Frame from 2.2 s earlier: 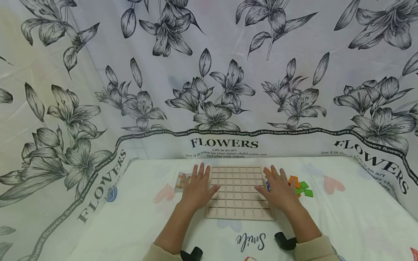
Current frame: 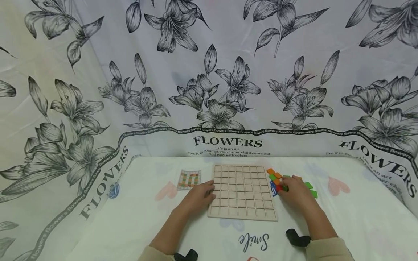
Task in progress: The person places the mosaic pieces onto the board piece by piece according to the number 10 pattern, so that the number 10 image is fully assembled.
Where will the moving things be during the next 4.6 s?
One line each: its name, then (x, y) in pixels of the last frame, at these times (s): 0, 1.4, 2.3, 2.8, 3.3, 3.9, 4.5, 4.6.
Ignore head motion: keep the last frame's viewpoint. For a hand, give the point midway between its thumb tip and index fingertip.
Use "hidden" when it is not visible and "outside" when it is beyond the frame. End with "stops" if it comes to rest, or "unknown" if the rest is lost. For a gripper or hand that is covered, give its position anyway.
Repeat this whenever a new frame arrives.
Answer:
red quarter-circle tile: (279, 188) (254, 175) stops
orange square tile: (278, 175) (278, 175) (278, 175) (278, 175) (276, 176) (276, 177) (252, 172) (251, 172)
right hand: (275, 190) (250, 175) (252, 175) (275, 171) (273, 178) (272, 180) (248, 175) (245, 175)

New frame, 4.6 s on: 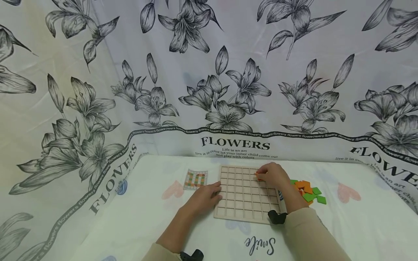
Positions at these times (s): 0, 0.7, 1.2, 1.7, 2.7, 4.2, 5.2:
green square tile: (279, 180) (279, 180) (279, 180) (279, 180) (279, 181) (277, 178) (263, 184)
right hand: (252, 177) (249, 179) (252, 177) (278, 178) (274, 183) (275, 179) (260, 186)

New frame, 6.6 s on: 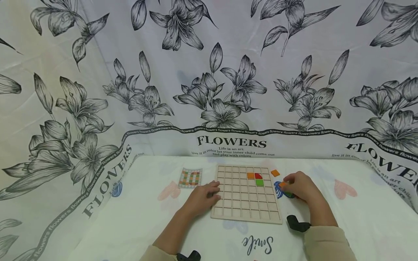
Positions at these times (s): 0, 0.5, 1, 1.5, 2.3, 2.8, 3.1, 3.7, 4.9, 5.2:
orange square tile: (283, 185) (282, 186) (279, 185) (263, 188) stops
green square tile: (288, 194) (288, 194) (288, 194) (288, 194) (288, 194) (288, 194) (288, 194) (287, 190) (263, 194) (261, 197)
right hand: (279, 187) (277, 189) (274, 187) (258, 191) (256, 191) (282, 181) (287, 189) (283, 192) (257, 199) (256, 200)

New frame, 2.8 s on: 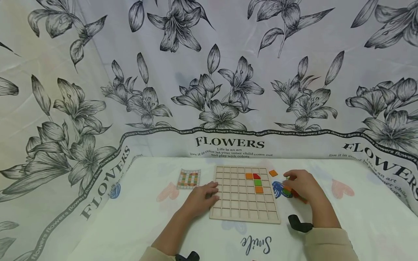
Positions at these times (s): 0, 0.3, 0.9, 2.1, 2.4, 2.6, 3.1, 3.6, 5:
green square tile: (286, 193) (286, 193) (285, 190) (261, 194) stops
red quarter-circle tile: hidden hidden hidden hidden hidden hidden hidden (295, 193) (261, 204)
right hand: (280, 181) (285, 189) (281, 192) (255, 199) (255, 200) (255, 200) (268, 186) (293, 187) (259, 203)

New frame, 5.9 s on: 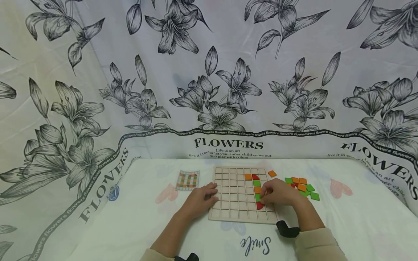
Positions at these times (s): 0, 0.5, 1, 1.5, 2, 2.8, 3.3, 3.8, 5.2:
orange square tile: (288, 186) (287, 186) (287, 186) (282, 188) (262, 193) (251, 206) stops
red quarter-circle tile: (294, 186) (294, 186) (294, 186) (294, 186) (294, 186) (294, 186) (294, 186) hidden (285, 188)
right hand: (258, 200) (275, 182) (284, 188) (278, 191) (258, 196) (247, 208) (247, 207) (266, 188) (281, 191)

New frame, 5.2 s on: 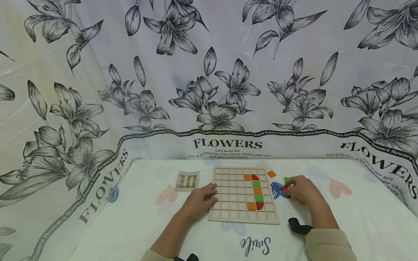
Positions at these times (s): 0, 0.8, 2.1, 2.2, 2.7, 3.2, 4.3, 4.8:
red quarter-circle tile: (284, 188) (281, 189) (242, 205) stops
green square tile: (287, 180) (287, 180) (287, 180) (287, 180) (287, 180) (287, 180) (279, 185) (278, 183)
right hand: (281, 191) (279, 193) (237, 204) (238, 205) (236, 208) (249, 195) (277, 185) (274, 186)

